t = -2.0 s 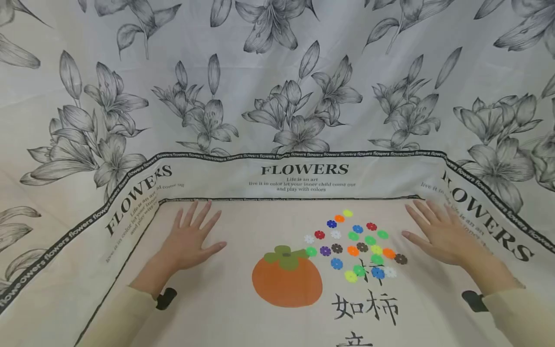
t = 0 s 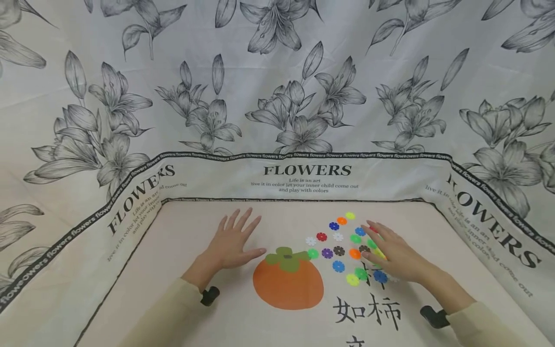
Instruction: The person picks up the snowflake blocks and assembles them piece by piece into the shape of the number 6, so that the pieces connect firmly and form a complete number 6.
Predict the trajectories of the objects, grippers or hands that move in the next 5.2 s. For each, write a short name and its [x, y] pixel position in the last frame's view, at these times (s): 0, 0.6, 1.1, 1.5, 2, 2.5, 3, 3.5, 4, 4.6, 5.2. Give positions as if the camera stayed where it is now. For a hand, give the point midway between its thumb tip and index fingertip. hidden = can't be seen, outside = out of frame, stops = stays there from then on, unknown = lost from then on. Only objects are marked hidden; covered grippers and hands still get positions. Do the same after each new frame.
green snowflake block: [313, 254] [313, 254] [313, 254] [313, 254] [314, 254] [314, 253] [314, 252] [308, 245] [298, 248] [293, 253] [294, 256]
purple snowflake block: [327, 253] [327, 253] [327, 253] [327, 253] [327, 253] [326, 253] [326, 254] [328, 251] [315, 247] [301, 251] [300, 258]
left hand: [271, 232] [288, 238] [306, 252] [316, 253] [320, 253] [320, 252] [320, 252] [316, 249] [307, 250] [301, 257] [303, 263]
right hand: [369, 239] [354, 242] [346, 247] [339, 250] [338, 253] [333, 253] [336, 253] [337, 250] [324, 243] [311, 248] [308, 254]

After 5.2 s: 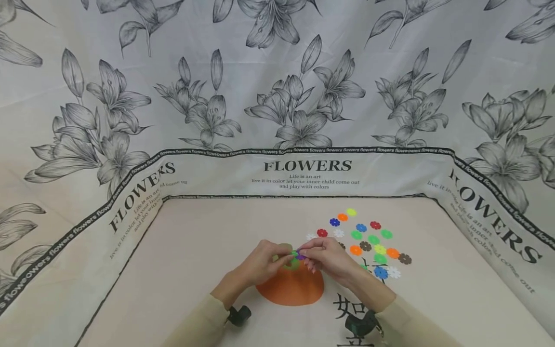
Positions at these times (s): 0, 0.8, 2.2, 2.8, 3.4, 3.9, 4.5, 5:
green snowflake block: [294, 254] [282, 250] [284, 254] [282, 255] [283, 256] [282, 256] stops
purple snowflake block: [300, 254] [289, 247] [291, 252] [290, 250] [291, 251] [288, 252] stops
brown snowflake block: [339, 246] [339, 246] [323, 246] [299, 248] [298, 249] [295, 249] stops
left hand: [303, 260] [291, 249] [291, 250] [290, 250] [291, 251] [290, 249] stops
right hand: [308, 251] [340, 235] [331, 245] [310, 246] [306, 249] stops

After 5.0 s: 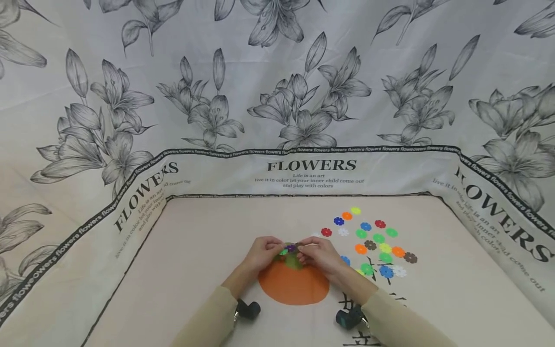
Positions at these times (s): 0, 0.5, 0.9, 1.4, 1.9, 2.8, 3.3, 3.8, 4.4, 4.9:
white snowflake block: [315, 235] [315, 235] [315, 235] [315, 235] [315, 235] [316, 236] [316, 237] [314, 240] [309, 241] [301, 245]
right hand: [307, 245] [305, 250] [303, 253] [296, 250] [307, 245] [325, 237] [325, 237] [321, 242] [317, 242] [311, 246]

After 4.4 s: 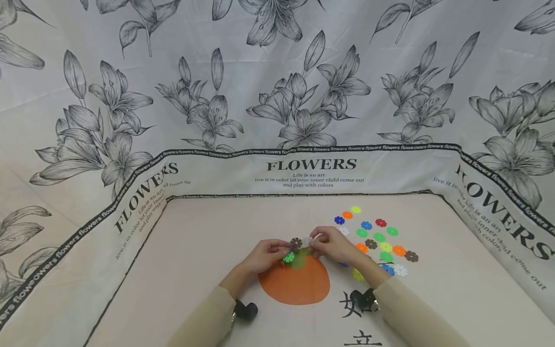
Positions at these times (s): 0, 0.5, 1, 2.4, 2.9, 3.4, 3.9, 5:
green snowflake block: [289, 257] [285, 262] [280, 264] [288, 267] [287, 267] [287, 268] [286, 268] [293, 273]
purple snowflake block: [292, 250] [289, 253] [285, 255] [288, 256] [288, 257] [288, 258] [288, 257] [292, 263]
white snowflake block: [309, 241] [302, 244] [296, 249] stops
red snowflake block: [327, 230] [327, 230] [327, 230] [326, 231] [321, 237] [307, 242] [305, 243] [302, 242]
right hand: [318, 242] [311, 246] [306, 253] [334, 232] [330, 237] [316, 240] [314, 242] [311, 241]

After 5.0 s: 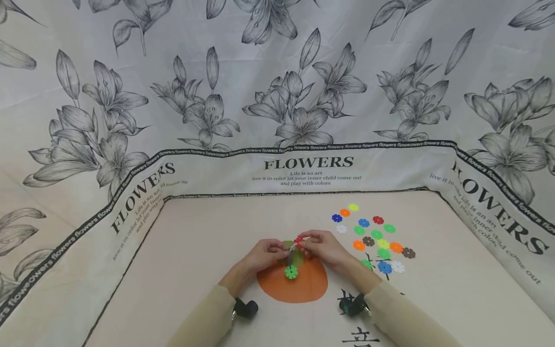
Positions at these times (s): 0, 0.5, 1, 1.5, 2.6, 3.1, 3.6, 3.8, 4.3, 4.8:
green snowflake block: [291, 272] [300, 280] stops
purple snowflake block: [290, 261] [294, 272] stops
white snowflake block: [292, 248] [288, 255] stops
red snowflake block: [299, 240] [289, 247] stops
dark blue snowflake block: [336, 218] [336, 218] [337, 218] [337, 217] [320, 233] [305, 241] [297, 244] [297, 245] [294, 247] [298, 244]
right hand: [308, 240] [303, 245] [331, 228] [348, 217] [332, 230] [316, 238] [307, 237] stops

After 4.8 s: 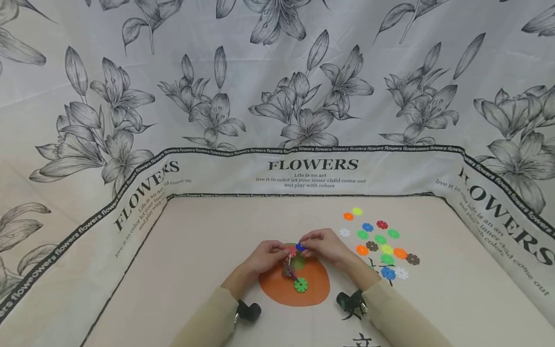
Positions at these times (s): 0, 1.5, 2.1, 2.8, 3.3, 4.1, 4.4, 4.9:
white snowflake block: [344, 232] [344, 232] [344, 232] [344, 232] [344, 232] [343, 237] [342, 240] [316, 242]
right hand: [309, 242] [307, 243] [306, 244] [311, 242] [352, 229] [353, 237] [351, 239] [323, 239]

